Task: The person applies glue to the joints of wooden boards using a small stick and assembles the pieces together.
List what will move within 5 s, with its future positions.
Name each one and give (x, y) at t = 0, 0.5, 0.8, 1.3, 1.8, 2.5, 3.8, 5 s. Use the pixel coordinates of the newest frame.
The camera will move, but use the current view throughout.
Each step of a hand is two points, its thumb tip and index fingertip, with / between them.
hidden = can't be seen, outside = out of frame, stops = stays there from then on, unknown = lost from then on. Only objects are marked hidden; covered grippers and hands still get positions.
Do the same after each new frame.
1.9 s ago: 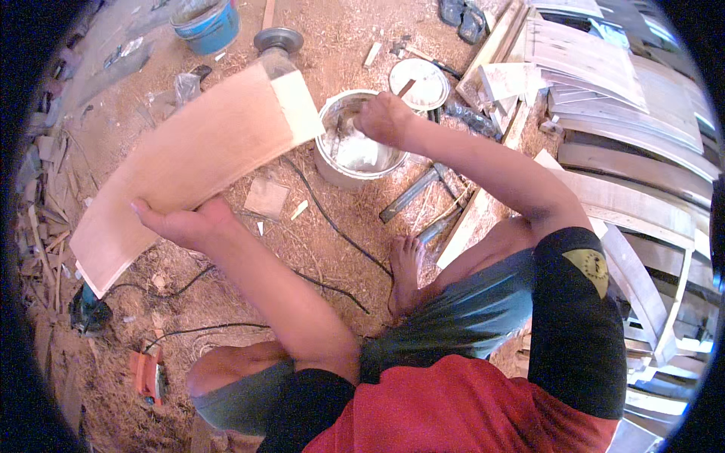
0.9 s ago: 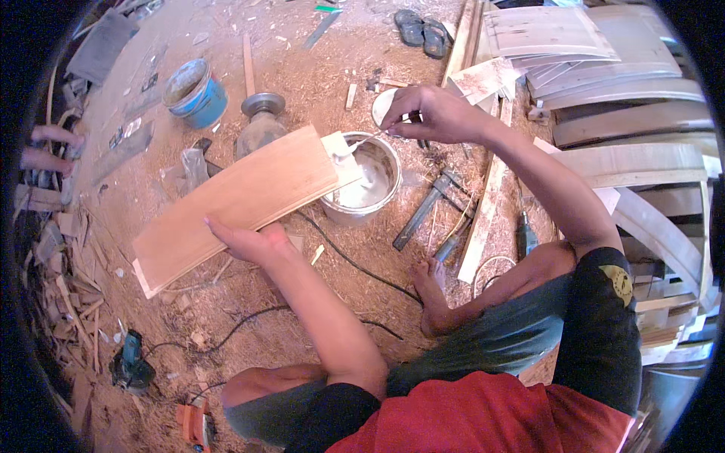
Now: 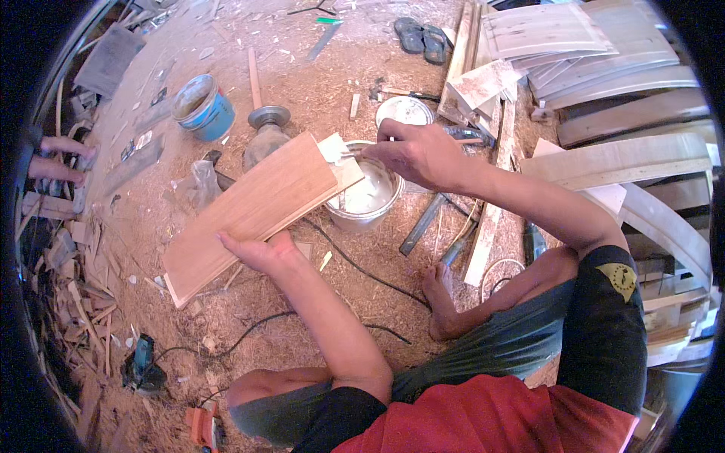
curved wooden board with tenons: (261, 211) (249, 214) (216, 231) (239, 278) (230, 278) (263, 241) (226, 263) (289, 220)
small wooden glue stick: (365, 154) (379, 179) (392, 114) (379, 168) (366, 175) (378, 150) (375, 129) (378, 117)
left hand: (216, 233)/(224, 214) (209, 242)/(215, 224) (183, 265)/(184, 234) (198, 279)/(201, 276) (193, 276)/(199, 271) (214, 241)/(215, 239) (195, 282)/(199, 270) (273, 211)/(255, 225)
right hand: (382, 160)/(370, 151) (397, 181)/(383, 178) (417, 118)/(405, 117) (392, 168)/(391, 166) (372, 186)/(375, 185) (401, 148)/(390, 145) (403, 124)/(394, 124) (399, 109)/(390, 109)

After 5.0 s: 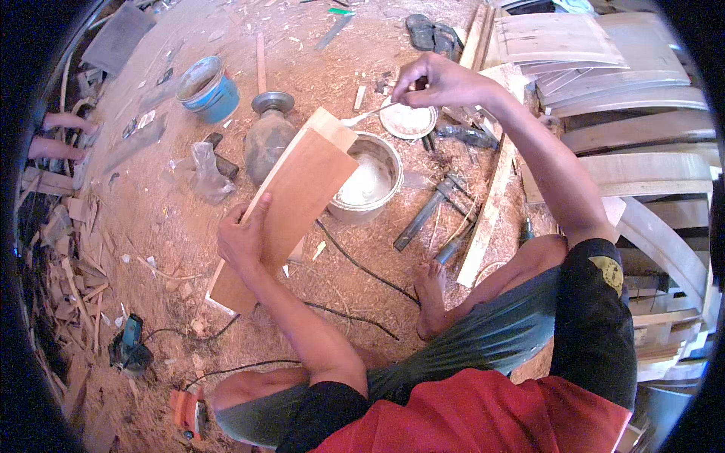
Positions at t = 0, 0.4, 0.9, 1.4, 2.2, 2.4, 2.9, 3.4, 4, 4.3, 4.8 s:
curved wooden board with tenons: (285, 206) (288, 203) (285, 202) (259, 200) (249, 239) (254, 238) (252, 229) (253, 219) (245, 222) stops
small wooden glue stick: (383, 109) (360, 99) (364, 122) (402, 97) (379, 150) (376, 154) (412, 112) (386, 145) (371, 149) (377, 154) (394, 114)
left hand: (270, 196)/(251, 209) (274, 191)/(256, 205) (263, 195)/(247, 211) (221, 208)/(234, 221) (189, 267)/(185, 249) (184, 279)/(174, 257) (187, 268)/(175, 248) (191, 258)/(182, 241) (195, 243)/(191, 233) (207, 230)/(202, 226) (200, 241)/(199, 234)
right hand: (404, 103)/(396, 102) (380, 99)/(369, 96) (389, 121)/(378, 118) (429, 96)/(418, 96) (370, 163)/(374, 163) (373, 164)/(376, 164) (434, 104)/(426, 103) (416, 135)/(404, 134) (404, 145)/(398, 138) (418, 148)/(407, 140) (439, 99)/(424, 96)

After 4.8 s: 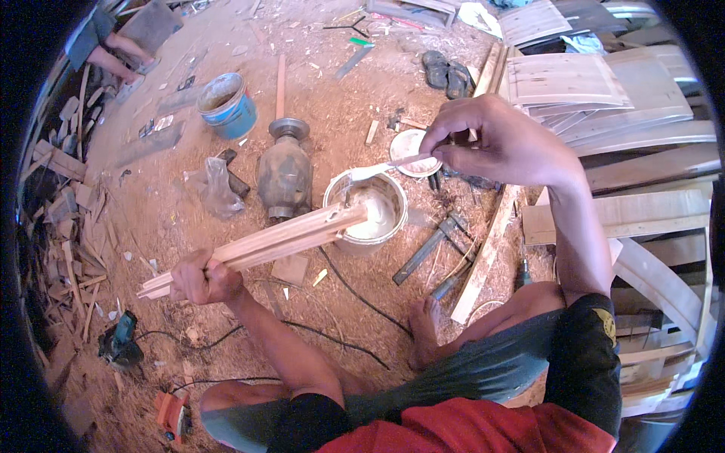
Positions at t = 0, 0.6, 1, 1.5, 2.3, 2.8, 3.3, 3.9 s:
curved wooden board with tenons: (252, 250) (262, 257) (261, 258) (259, 263) (220, 228) (206, 292) (239, 339) (195, 80)
small wooden glue stick: (402, 162) (372, 206) (367, 202) (372, 225) (398, 186) (367, 192) (321, 202) hidden
left hand: (211, 258)/(209, 250) (203, 272)/(197, 257) (204, 275)/(199, 257) (201, 279)/(195, 259) (177, 275)/(181, 270) (179, 254)/(186, 261) (255, 321)/(258, 309) outside/(247, 445)
right hand: (444, 152)/(431, 148) (388, 205)/(381, 200) (375, 202)/(370, 197) (385, 221)/(376, 220) (412, 185)/(405, 183) (297, 269)/(269, 234) (289, 334)/(246, 291) (265, 28)/(272, 79)

